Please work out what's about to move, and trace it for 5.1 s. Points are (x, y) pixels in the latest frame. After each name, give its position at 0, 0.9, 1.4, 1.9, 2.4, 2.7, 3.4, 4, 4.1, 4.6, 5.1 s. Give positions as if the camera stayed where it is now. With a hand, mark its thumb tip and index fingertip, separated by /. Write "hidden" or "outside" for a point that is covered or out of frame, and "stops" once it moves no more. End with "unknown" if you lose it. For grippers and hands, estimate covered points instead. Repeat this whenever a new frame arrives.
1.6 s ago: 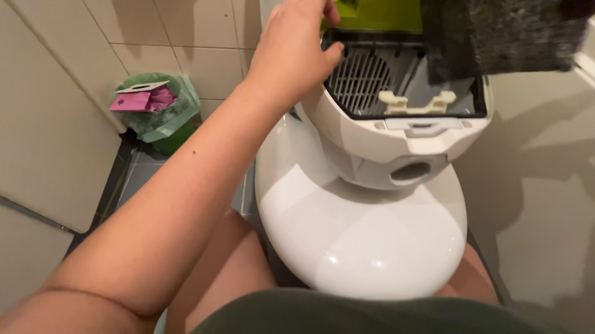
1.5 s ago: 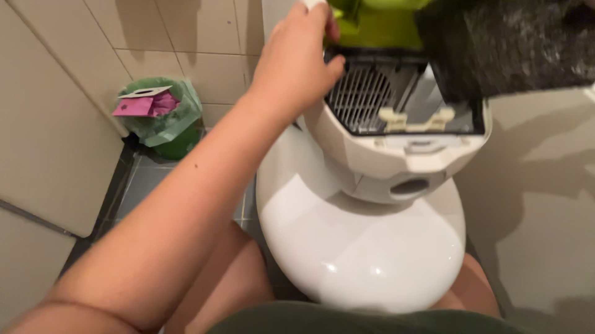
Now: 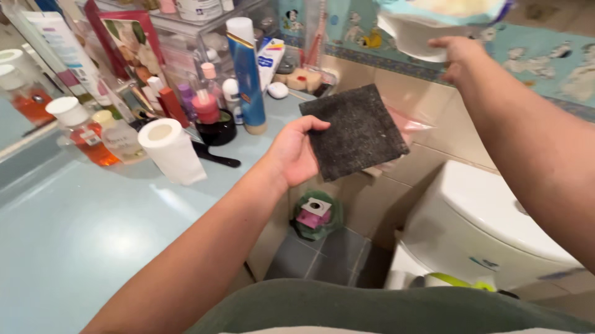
black square filter pad: (354, 132) (345, 118) hidden hidden hidden hidden hidden (371, 102) (381, 111) (417, 107) (356, 127)
white paper towel: (420, 39) (417, 126) (389, 115) (381, 112) (378, 126) (365, 129) (380, 124) (446, 130) (403, 167) (445, 72) (396, 120)
left hand: (324, 125)/(345, 124) (314, 101)/(336, 101) (351, 113)/(376, 109) (341, 79)/(395, 81) (362, 110)/(394, 109) (354, 108)/(383, 100) (358, 111)/(389, 103) (339, 86)/(373, 84) (359, 88)/(384, 85) (371, 103)/(384, 123) (342, 94)/(380, 101)
right hand: (425, 35)/(447, 39) (410, 155)/(413, 153) (379, 133)/(367, 133) (363, 129)/(380, 90) (359, 120)/(359, 104) (356, 115)/(354, 105) (362, 128)/(363, 103) (490, 101)/(443, 94) (443, 107)/(404, 107) (455, 82)/(457, 80) (412, 125)/(403, 133)

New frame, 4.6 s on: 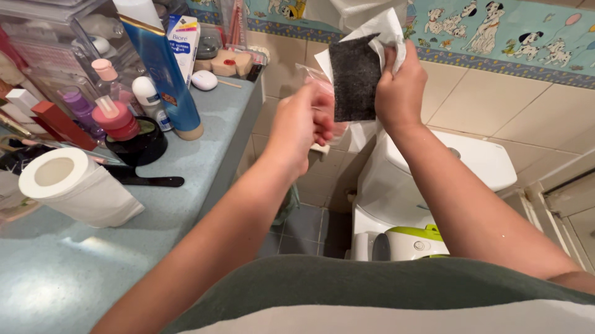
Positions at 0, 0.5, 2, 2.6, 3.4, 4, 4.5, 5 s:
black square filter pad: (356, 79) (301, 109) (317, 106) (301, 94) (307, 104) (304, 106) (293, 78) (312, 85)
white paper towel: (377, 39) (340, 96) (368, 76) (320, 87) (388, 73) (322, 115) (375, 79) (340, 118)
left hand: (312, 81)/(328, 100) (279, 76)/(319, 77) (288, 80)/(327, 82) (285, 63)/(319, 91) (275, 102)/(306, 101) (289, 98)/(317, 89) (259, 79)/(282, 68) (298, 77)/(311, 64)
right hand: (388, 48)/(389, 47) (358, 100)/(349, 108) (368, 52)/(339, 61) (334, 106)/(331, 88) (404, 42)/(382, 24) (333, 66)/(320, 55) (394, 49)/(358, 51) (361, 57)/(335, 87)

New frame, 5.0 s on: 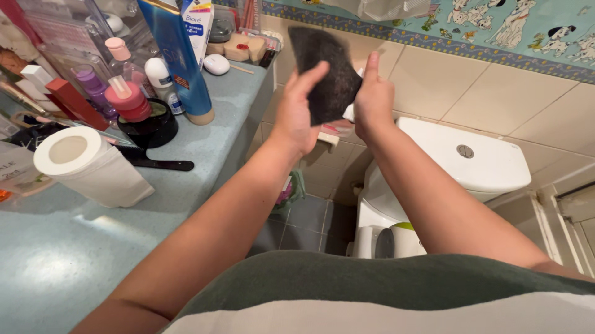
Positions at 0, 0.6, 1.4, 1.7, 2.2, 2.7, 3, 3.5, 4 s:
black square filter pad: (325, 74) (330, 102) (329, 114) (310, 144) (256, 146) (242, 152) (300, 144) (443, 205) (431, 283)
white paper towel: (351, 109) (342, 59) (280, 90) (311, 103) (326, 225) (282, 183) stops
left hand: (312, 65)/(325, 52) (310, 72)/(328, 78) (263, 90)/(307, 86) (308, 134)/(311, 124) (241, 147)/(244, 134) (226, 152)/(231, 138) (275, 143)/(289, 137) (409, 192)/(407, 197) (409, 280)/(399, 276)
right hand: (377, 46)/(348, 77) (356, 28)/(359, 66) (294, 109)/(286, 103) (328, 87)/(310, 86) (326, 221)/(327, 226) (316, 185)/(318, 189) (349, 171)/(340, 187) (482, 211)/(479, 211) (463, 290)/(466, 290)

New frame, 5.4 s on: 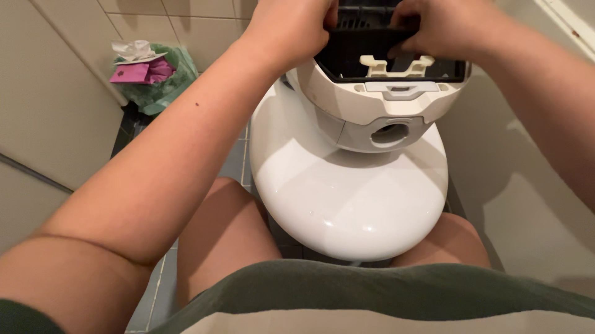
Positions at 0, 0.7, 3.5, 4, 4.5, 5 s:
black square filter pad: (367, 48) (363, 50) (361, 41) (356, 46) (370, 40) (375, 35)
right hand: (394, 58)/(398, 29) (397, 58)/(405, 41) (402, 24)/(417, 24) (415, 52)/(398, 34) (413, 47)/(402, 24) (406, 39)/(395, 43)

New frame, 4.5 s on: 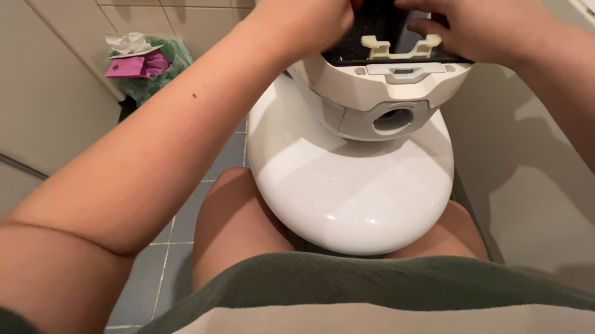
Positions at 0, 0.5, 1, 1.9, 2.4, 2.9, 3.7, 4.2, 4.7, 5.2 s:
black square filter pad: (372, 23) (376, 18) (383, 19) (382, 16) (381, 16) (382, 17) (355, 26) stops
left hand: (345, 21)/(354, 23) (326, 47)/(331, 50) (344, 57)/(334, 48) (333, 61)/(334, 60) (337, 61)/(333, 63) (337, 51)/(335, 61) (321, 18)/(332, 8) (320, 21)/(332, 17) (321, 23)/(330, 22) (319, 24)/(329, 23)
right hand: (417, 30)/(405, 5) (409, 21)/(398, 26) (403, 56)/(386, 50) (378, 46)/(374, 55) (384, 63)/(370, 76) (398, 65)/(381, 74) (389, 62)/(350, 69) (363, 89)/(340, 76) (361, 79)/(345, 77) (385, 90)/(347, 72)

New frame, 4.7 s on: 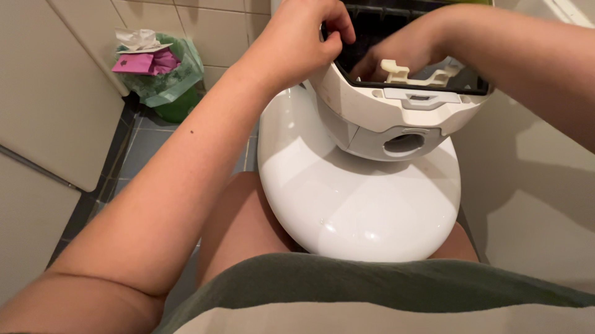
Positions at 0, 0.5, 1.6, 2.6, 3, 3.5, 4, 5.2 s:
black square filter pad: (366, 39) (369, 41) (365, 39) (374, 44) (378, 46) (381, 46) (376, 47) (375, 43)
right hand: (368, 94)/(352, 90) (390, 107)/(354, 85) (375, 104)/(354, 98) (393, 88)/(372, 87) (414, 87)/(394, 86) (420, 84)/(413, 87) (425, 88)/(411, 92) (423, 88)/(417, 90)

